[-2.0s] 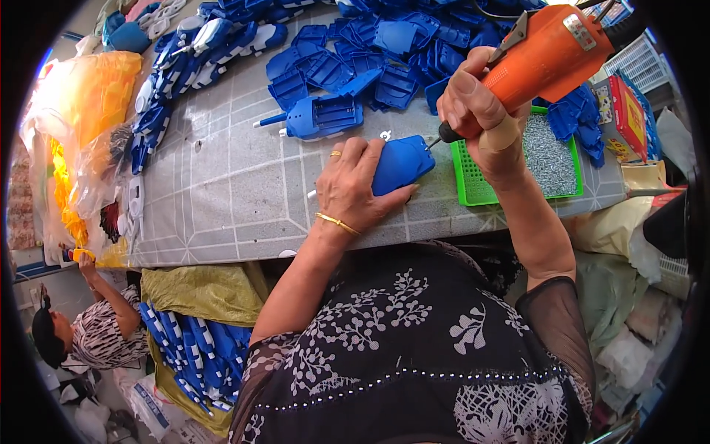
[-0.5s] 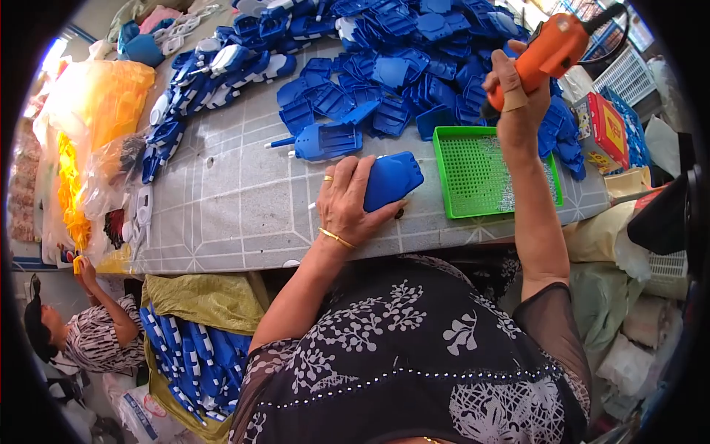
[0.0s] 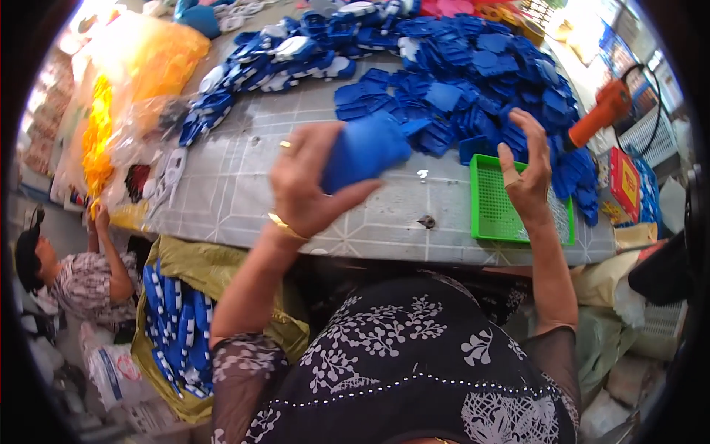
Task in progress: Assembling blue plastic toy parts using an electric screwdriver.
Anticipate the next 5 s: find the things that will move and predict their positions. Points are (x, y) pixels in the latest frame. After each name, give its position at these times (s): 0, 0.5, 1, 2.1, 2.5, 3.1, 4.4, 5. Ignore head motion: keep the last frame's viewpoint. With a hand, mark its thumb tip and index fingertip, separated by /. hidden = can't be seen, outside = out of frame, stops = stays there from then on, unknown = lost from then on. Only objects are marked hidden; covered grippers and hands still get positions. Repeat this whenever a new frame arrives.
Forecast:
blue plastic toy body: (355, 154) (184, 339) (164, 316) (121, 307) (123, 306) (123, 306) hidden hidden
olive-green woven sack: (200, 327) (200, 327) (200, 327) (198, 326) (193, 328) (188, 315) (181, 311) (194, 303)
left hand: (373, 184)/(343, 126) (212, 339)/(186, 317) (185, 322)/(162, 307) (163, 291)/(158, 272) (147, 257)/(155, 257) (162, 242)/(154, 238) (211, 259)/(189, 232) (241, 272)/(230, 237)
right hand: (506, 146)/(515, 118) (378, 115)/(379, 87) (400, 114)/(394, 99) (164, 207)/(160, 205) (175, 206)/(171, 214) (176, 195)/(171, 195) (170, 206)/(163, 204) (382, 124)/(380, 110)

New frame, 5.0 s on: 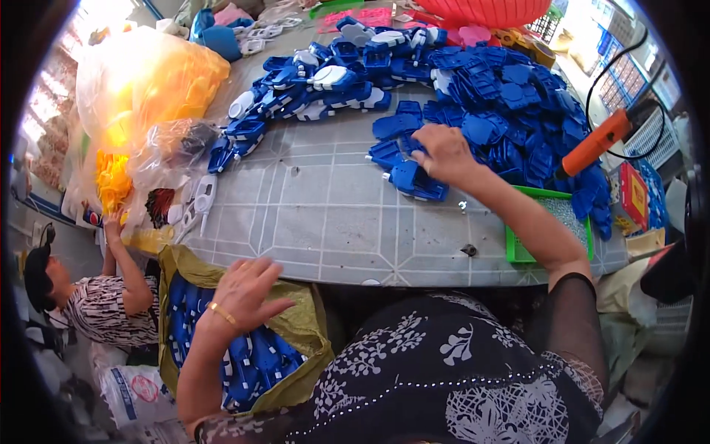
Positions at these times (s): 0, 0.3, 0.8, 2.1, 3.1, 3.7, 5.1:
blue plastic toy body: (415, 180) (415, 180) (440, 213) (462, 229) stops
blue plastic cover plate: hidden hidden hidden (459, 204) (407, 197) (402, 199) (405, 209)
left hand: (291, 305)/(278, 271) (398, 211)/(403, 165) (444, 235)/(436, 195) (449, 208)/(440, 178) (412, 201)/(396, 182) (410, 203)/(389, 194) (404, 206)/(391, 221)
right hand: (418, 157)/(416, 144) (442, 163)/(437, 144) (566, 213)/(566, 208) (477, 230)/(471, 200) (419, 220)/(411, 188) (417, 220)/(411, 187) (410, 228)/(408, 184)

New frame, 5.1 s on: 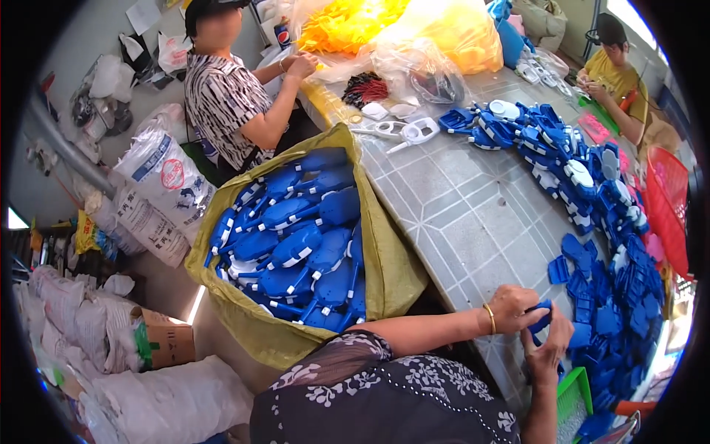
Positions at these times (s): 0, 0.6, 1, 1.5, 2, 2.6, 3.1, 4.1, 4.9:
orange electric screwdriver: (635, 408) (635, 408) (635, 408) (635, 408) (635, 408) (635, 408) (635, 408) (614, 434) (613, 432)
blue plastic cover plate: (540, 316) (570, 313) (567, 344) (561, 380) (551, 375) stops
left hand: (544, 315)/(527, 313) (544, 326)/(547, 306) (525, 358)/(550, 316) (524, 385)/(564, 348) (529, 383)/(558, 353) (533, 380)/(560, 354) (529, 380)/(556, 355) (528, 376)/(558, 353) (527, 380)/(561, 351)
right hand: (525, 329)/(558, 304) (555, 322)/(582, 303) (588, 321)/(615, 304) (549, 394)/(577, 371) (541, 390)/(562, 366) (539, 388)/(560, 363) (624, 407)/(635, 407) (609, 414)/(608, 415) (608, 412)/(605, 415)

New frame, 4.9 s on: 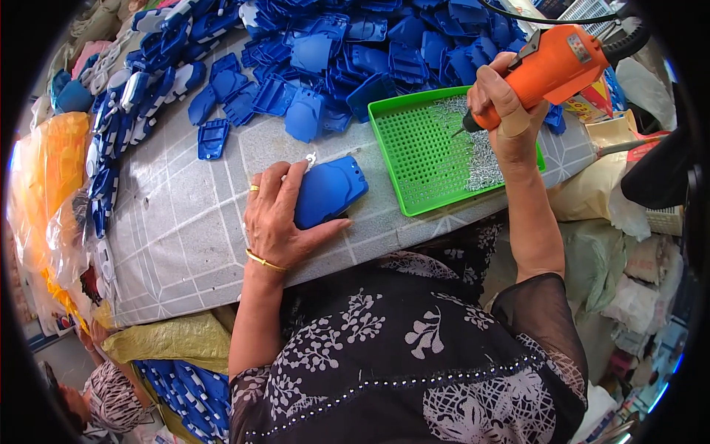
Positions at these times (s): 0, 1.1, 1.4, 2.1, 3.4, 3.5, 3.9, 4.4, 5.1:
orange electric screwdriver: (540, 74) (536, 68) (532, 68) (546, 61) (364, 97) (369, 96) (368, 73) (400, 44) (427, 21)
blue plastic toy body: (322, 194) (315, 194) (315, 195) (315, 194) (313, 196) (314, 196) (306, 195) (236, 224) hidden
blue plastic cover plate: (342, 183) (335, 182) (335, 182) (334, 182) (337, 181) (337, 181) (330, 181) (258, 199) hidden
left hand: (341, 220)/(305, 163) (335, 210)/(302, 163) (336, 212)/(300, 161) (336, 210)/(304, 165) (342, 210)/(306, 169) (342, 212)/(307, 170) (337, 211)/(304, 169) (281, 234)/(221, 208) (115, 327)/(97, 331)
right hand: (481, 72)/(486, 77) (477, 65)/(486, 67) (476, 63)/(483, 70) (499, 46)/(507, 44) (349, 102)/(374, 103) (351, 107)/(379, 104) (331, 114)/(358, 108) unknown

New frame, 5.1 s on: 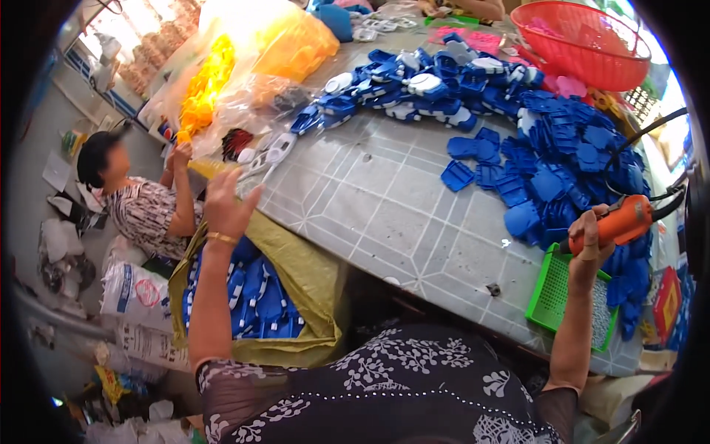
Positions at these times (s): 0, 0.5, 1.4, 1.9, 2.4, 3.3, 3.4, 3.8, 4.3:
orange electric screwdriver: (614, 224) (638, 211) (642, 243) stops
blue plastic toy body: hidden (427, 94) (429, 218) (426, 234) (426, 234) (455, 244) (461, 242) stops
blue plastic cover plate: hidden hidden hidden (442, 170) (465, 210) (494, 247) stops
left hand: (259, 191)/(241, 175) (422, 111)/(442, 84) (432, 225)/(416, 197) (436, 182)/(428, 172) (458, 201)/(464, 207) (446, 264)/(463, 218) (452, 264)/(465, 220) (467, 266)/(471, 225) (468, 269)/(473, 227)
right hand: (589, 216)/(595, 206) (603, 218)/(626, 200) (468, 198)/(467, 177) (463, 160)/(458, 167) (474, 230)/(470, 199) (489, 267)/(502, 239) (487, 267)/(499, 238) (488, 267)/(495, 239) (493, 269)/(494, 239)

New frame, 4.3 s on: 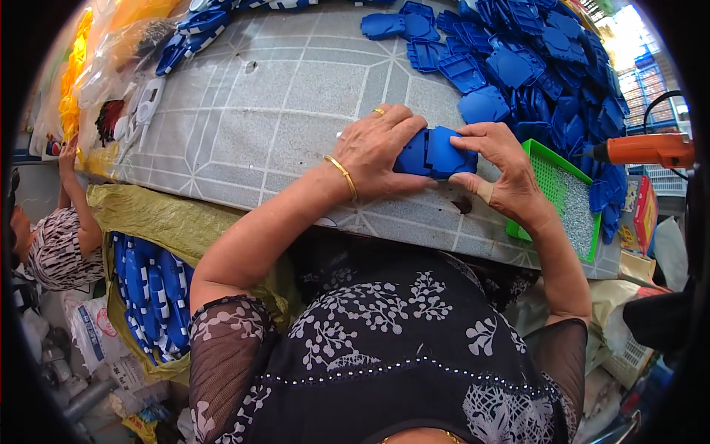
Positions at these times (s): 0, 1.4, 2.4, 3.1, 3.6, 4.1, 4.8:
orange electric screwdriver: (648, 149) (648, 149) (633, 167) (630, 222) (628, 225) (628, 226) (645, 203)
blue plastic toy body: (417, 153) (425, 156) (450, 165) stops
blue plastic cover plate: (451, 152) (442, 156) (464, 166) (463, 164) (463, 164) (464, 163) (468, 167)
left hand: (424, 184)/(422, 127) (426, 184)/(429, 131) (444, 191)/(451, 138) stops
right hand: (459, 180)/(457, 141) (454, 182)/(446, 147) (635, 161)/(636, 116) (602, 198)/(599, 198) (600, 202)/(597, 203) (601, 204)/(597, 207) (629, 181)/(624, 189)

